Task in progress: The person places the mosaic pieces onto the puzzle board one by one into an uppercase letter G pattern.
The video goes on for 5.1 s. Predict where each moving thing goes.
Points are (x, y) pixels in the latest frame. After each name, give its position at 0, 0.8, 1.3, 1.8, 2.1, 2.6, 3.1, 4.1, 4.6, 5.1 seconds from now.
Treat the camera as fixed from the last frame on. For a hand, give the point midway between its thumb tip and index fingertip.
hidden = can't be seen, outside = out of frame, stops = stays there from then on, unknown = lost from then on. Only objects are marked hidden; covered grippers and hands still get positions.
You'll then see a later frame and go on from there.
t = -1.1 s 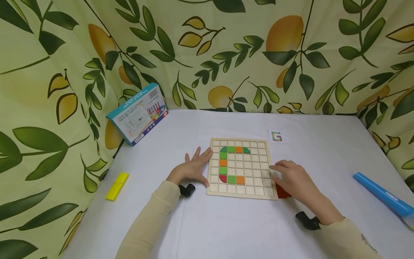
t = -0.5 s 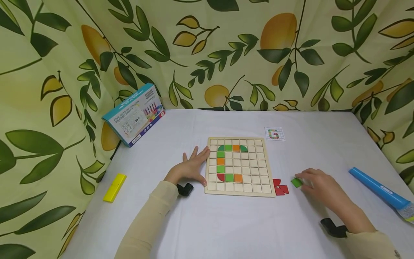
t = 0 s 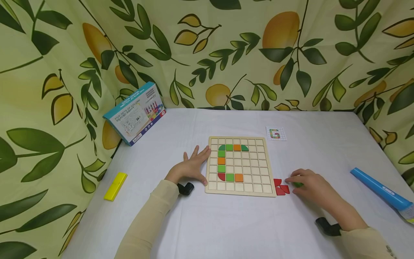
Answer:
red quarter-circle mosaic piece: (285, 189) (282, 180) (248, 178) stops
green square mosaic piece: (298, 184) (298, 184) (298, 184) (298, 184) (298, 184) (298, 184) (298, 184) (260, 169) (247, 171) (246, 170)
right hand: (293, 189) (283, 184) (250, 180) (250, 181) (250, 181) (251, 181) (283, 175) (263, 174) (250, 173) (249, 172)

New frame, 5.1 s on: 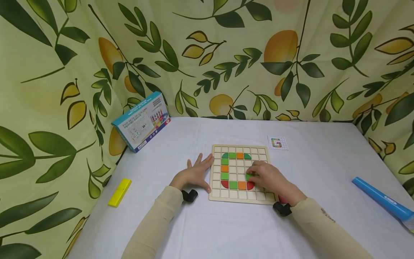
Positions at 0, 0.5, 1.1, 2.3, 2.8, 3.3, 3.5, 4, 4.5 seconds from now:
red quarter-circle mosaic piece: (280, 191) (280, 191) (280, 189) (261, 168) (249, 168) stops
right hand: (251, 178) (279, 182) (282, 192) (262, 171) (248, 171) (263, 170) (278, 179) (285, 205) (289, 197)

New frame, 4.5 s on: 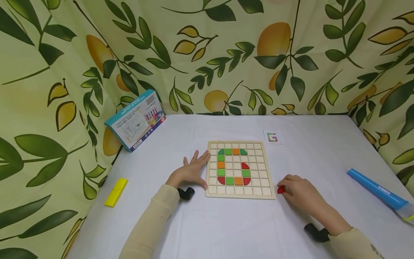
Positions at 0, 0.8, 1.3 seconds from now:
red quarter-circle mosaic piece: (281, 190) (242, 164) (237, 165)
right hand: (284, 192) (245, 166) (238, 168)

